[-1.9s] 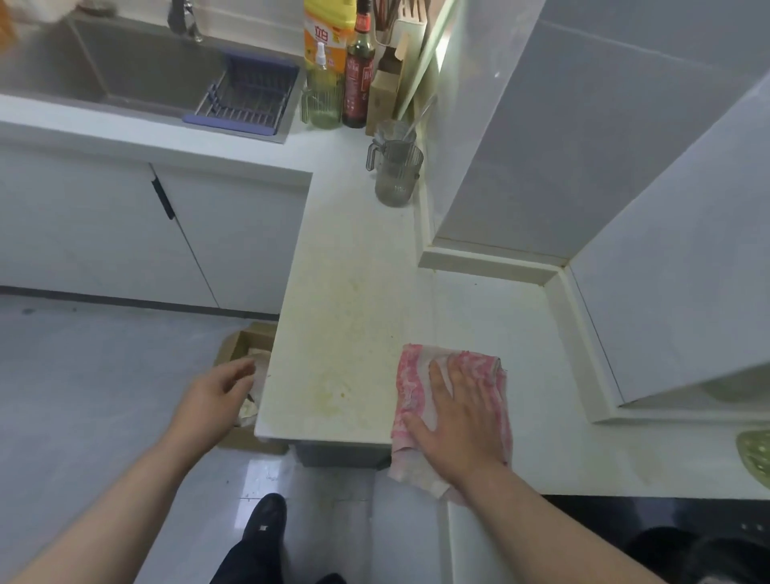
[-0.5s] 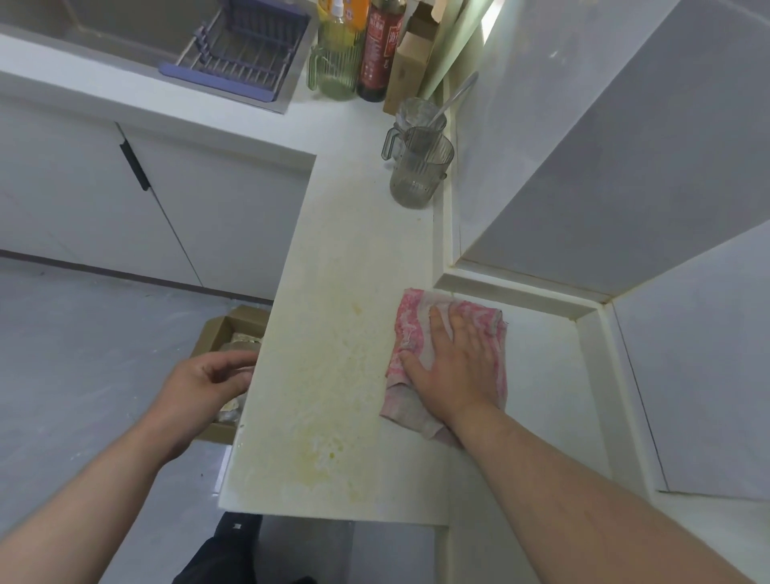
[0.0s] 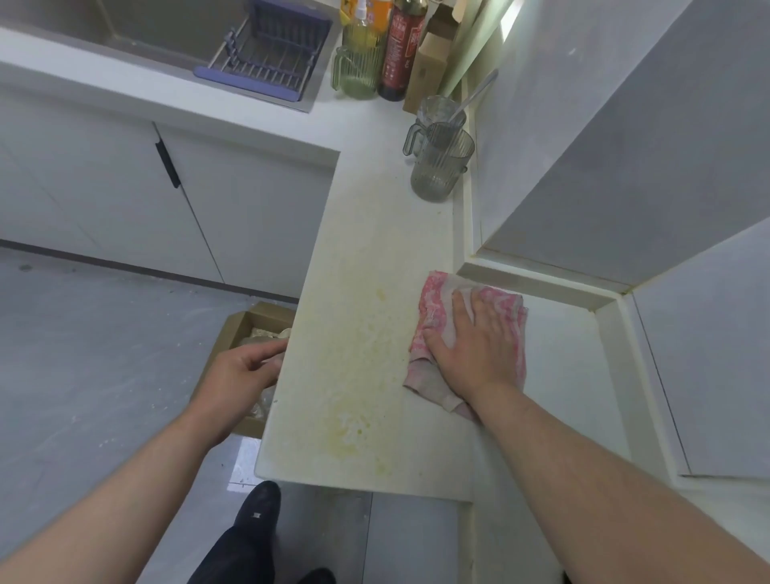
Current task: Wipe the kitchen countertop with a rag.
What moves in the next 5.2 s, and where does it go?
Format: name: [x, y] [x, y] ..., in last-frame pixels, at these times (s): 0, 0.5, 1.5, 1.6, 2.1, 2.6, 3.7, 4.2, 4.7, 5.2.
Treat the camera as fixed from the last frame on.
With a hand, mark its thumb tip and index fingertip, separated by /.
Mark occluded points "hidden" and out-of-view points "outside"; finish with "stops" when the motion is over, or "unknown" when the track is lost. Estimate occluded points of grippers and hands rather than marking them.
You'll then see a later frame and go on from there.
pink and white rag: [467, 343] [436, 459] [418, 392] [418, 384] [421, 319] [415, 335] [371, 439] [303, 430] [319, 398] [335, 344]
left hand: [289, 354]/[297, 334] [287, 360]/[298, 342] [283, 363]/[296, 345] [284, 362]/[295, 344] [284, 363]/[295, 345] [280, 365]/[291, 346] [263, 439]/[281, 408] [255, 425]/[274, 409] [279, 363]/[293, 336] [292, 336]/[301, 317]
right hand: [427, 327]/[460, 289] [389, 456]/[428, 387] [373, 378]/[411, 325] [374, 369]/[409, 319] [382, 304]/[413, 265] [373, 323]/[404, 280] [320, 463]/[336, 385] [258, 432]/[293, 360] [281, 377]/[320, 314] [298, 325]/[332, 270]

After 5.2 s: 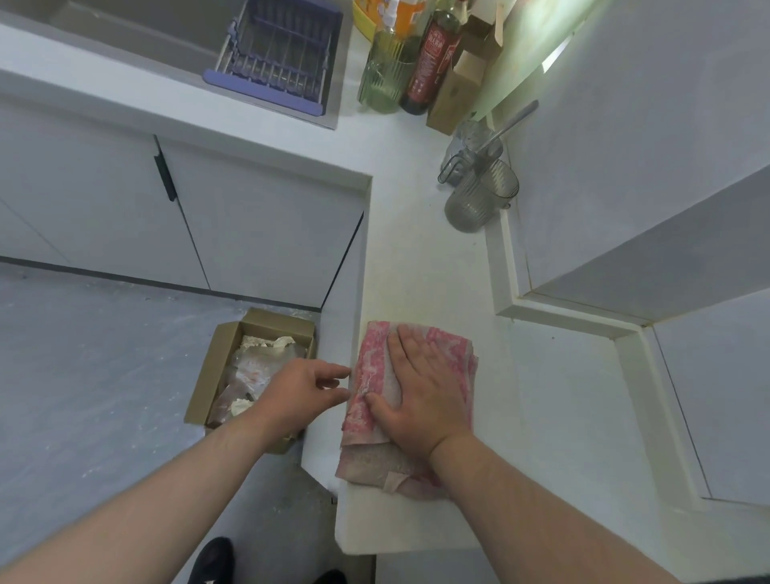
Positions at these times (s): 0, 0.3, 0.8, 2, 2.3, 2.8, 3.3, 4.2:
pink and white rag: [407, 407] [409, 365] [413, 319] [418, 306] [435, 397] [441, 384] [448, 294] [402, 483]
left hand: [348, 391]/[351, 367] [354, 395]/[362, 372] [345, 327]/[349, 292] [348, 334]/[355, 308] [350, 334]/[362, 303] [357, 332]/[368, 303] [358, 329]/[366, 300] [287, 423]/[309, 399]
right hand: [366, 389]/[392, 324] [373, 346]/[397, 288] [378, 304]/[395, 251] [387, 289]/[406, 244] [398, 381]/[427, 322] [405, 367]/[426, 310] [421, 271]/[443, 233] [347, 474]/[369, 410]

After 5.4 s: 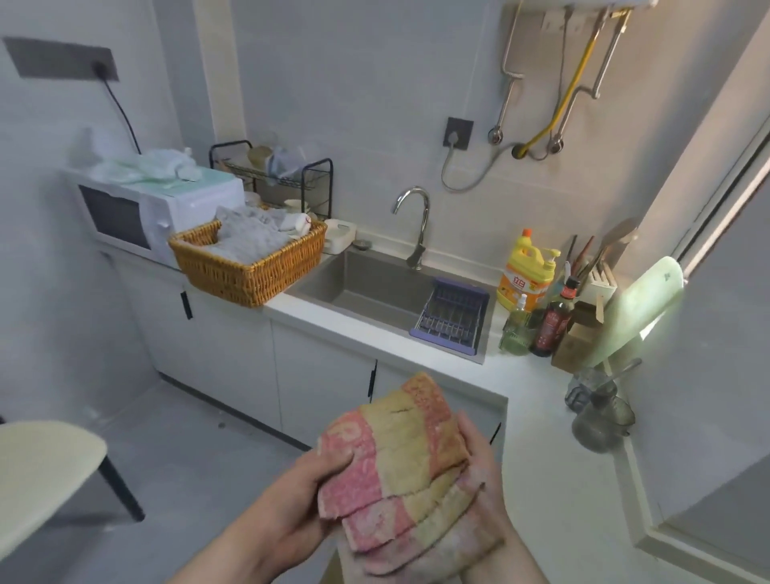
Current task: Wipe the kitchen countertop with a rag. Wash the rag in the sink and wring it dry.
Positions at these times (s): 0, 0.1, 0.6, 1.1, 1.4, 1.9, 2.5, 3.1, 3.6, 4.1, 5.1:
pink and white rag: [407, 476] [354, 453] [224, 345] [193, 304] [227, 280] [317, 245] [355, 242] [363, 233] [365, 228] [366, 241] [368, 246]
chrome faucet lever handle: [414, 259] [414, 259] [414, 259] [414, 259] [414, 259] [414, 259] [414, 259] [413, 250] [410, 247] [408, 237] [408, 237]
left hand: [368, 470]/[380, 445] [330, 438]/[334, 417] [204, 327]/[211, 317] [173, 295]/[187, 285] [208, 272]/[220, 266] [307, 227]/[313, 234] [355, 232]/[357, 235] [364, 224]/[367, 229] [366, 219]/[370, 224] [365, 222]/[371, 228] [368, 237]/[365, 237]
right hand: [444, 412]/[403, 425] [398, 398]/[366, 400] [257, 346]/[260, 321] [220, 296]/[220, 280] [255, 273]/[254, 264] [342, 246]/[340, 237] [395, 246]/[395, 250] [421, 241]/[420, 242] [423, 244]/[419, 246] [391, 243]/[382, 253] [382, 239]/[382, 246]

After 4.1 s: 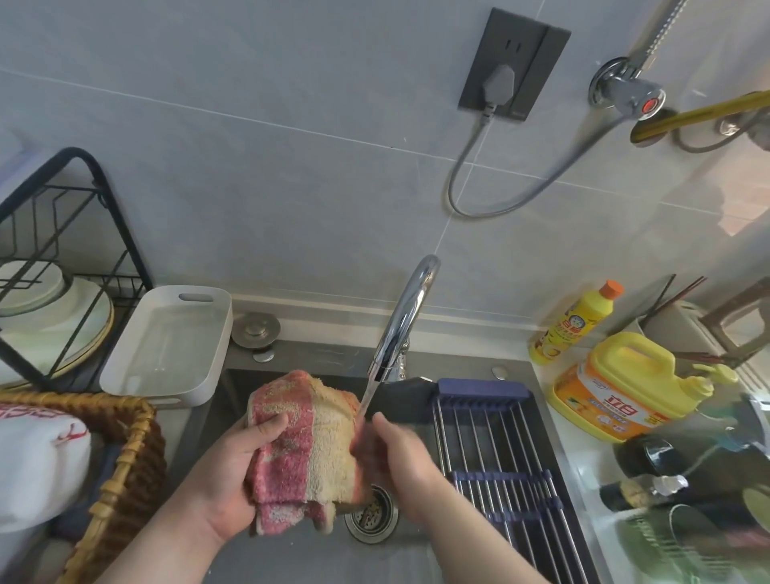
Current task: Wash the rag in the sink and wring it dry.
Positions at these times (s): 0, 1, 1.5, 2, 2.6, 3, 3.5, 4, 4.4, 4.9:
pink and white rag: [307, 450] [317, 459] [337, 461] [340, 458] [320, 448] [336, 455] [321, 438] [334, 443] [320, 445] [325, 439]
left hand: [296, 420]/[309, 406] [307, 429]/[293, 413] [339, 416]/[316, 430] [333, 424]/[327, 432] [309, 406]/[318, 404] [321, 448]/[320, 434] [312, 406]/[315, 409] [314, 417]/[310, 410] [301, 420]/[297, 414] [292, 392]/[293, 394]
right hand: [369, 413]/[350, 439] [347, 422]/[351, 432] [351, 435]/[356, 434] [363, 403]/[368, 436] [367, 395]/[342, 422] [351, 408]/[344, 432] [352, 461]/[353, 457] [354, 427]/[357, 417] [327, 431]/[339, 427] [347, 431]/[335, 417]

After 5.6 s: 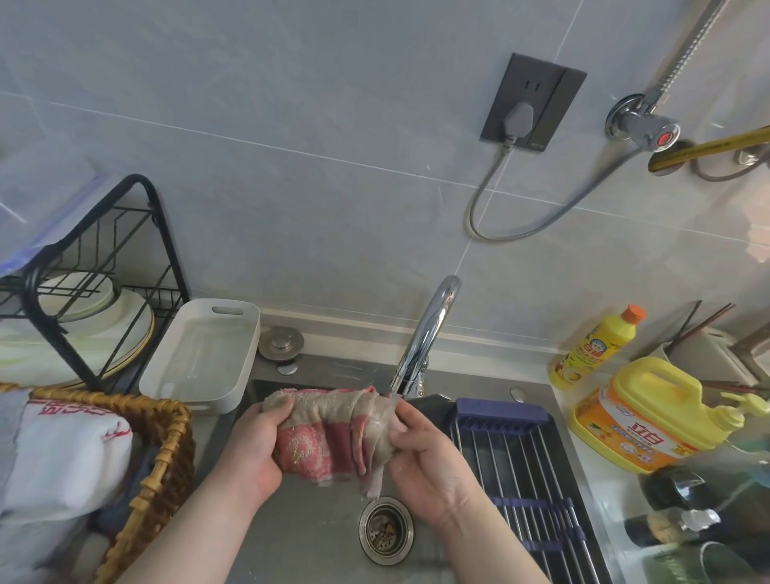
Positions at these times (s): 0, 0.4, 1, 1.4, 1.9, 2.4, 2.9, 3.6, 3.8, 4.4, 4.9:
pink and white rag: [337, 435] [340, 451] [343, 463] [343, 459] [389, 461] [385, 461] [396, 479] [392, 480] [387, 472] [360, 454] [372, 463]
left hand: [295, 401]/[300, 399] [313, 433]/[310, 414] [327, 425]/[327, 423] [315, 410]/[325, 416] [350, 401]/[350, 418] [348, 435]/[345, 402] [376, 460]/[370, 421] [349, 407]/[366, 424] [335, 413]/[332, 418] [357, 445]/[371, 443] [353, 437]/[372, 410]
right hand: [383, 442]/[376, 403] [385, 418]/[382, 427] [373, 445]/[372, 436] [380, 422]/[369, 454] [408, 434]/[388, 432] [416, 456]/[389, 445] [415, 468]/[401, 454] [421, 459]/[409, 453] [412, 460]/[404, 445] [376, 494]/[364, 476] [381, 469]/[382, 424]

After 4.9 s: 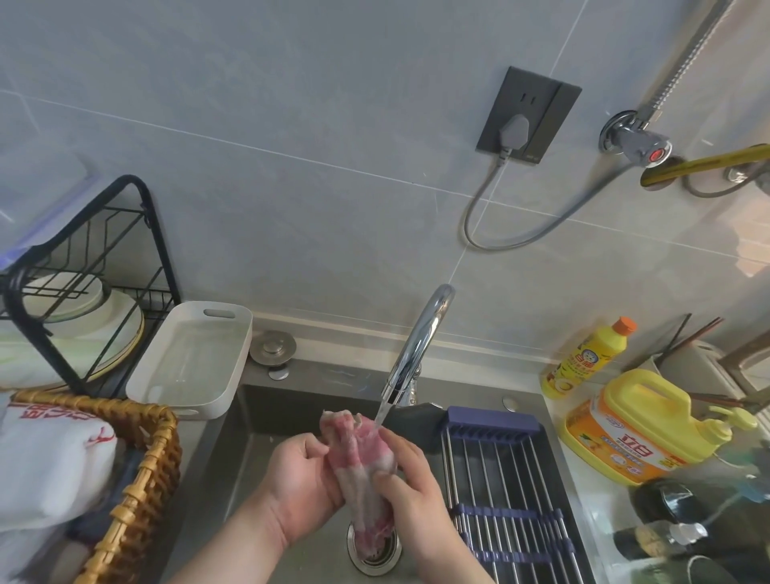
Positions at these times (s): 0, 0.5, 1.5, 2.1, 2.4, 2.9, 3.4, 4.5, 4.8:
pink and white rag: [361, 473] [379, 492] [346, 477] [363, 475] [367, 479] [327, 495] [352, 508] [495, 516] [482, 505]
chrome faucet lever handle: [422, 413] [422, 413] [422, 413] [422, 413] [422, 413] [407, 397] [436, 423] hidden hidden
left hand: [342, 446]/[363, 418] [344, 454]/[338, 460] [326, 441]/[317, 442] [331, 443]/[330, 450] [361, 472]/[344, 453] [340, 484]/[326, 455] [340, 491]/[338, 458] [451, 502]/[471, 474] [449, 533]/[468, 511]
right hand: [371, 479]/[372, 433] [395, 468]/[375, 438] [374, 440]/[353, 446] [387, 454]/[370, 454] [400, 426]/[374, 452] [431, 403]/[425, 397] [386, 557]/[389, 518] [536, 439]/[487, 490] [512, 435]/[509, 445]

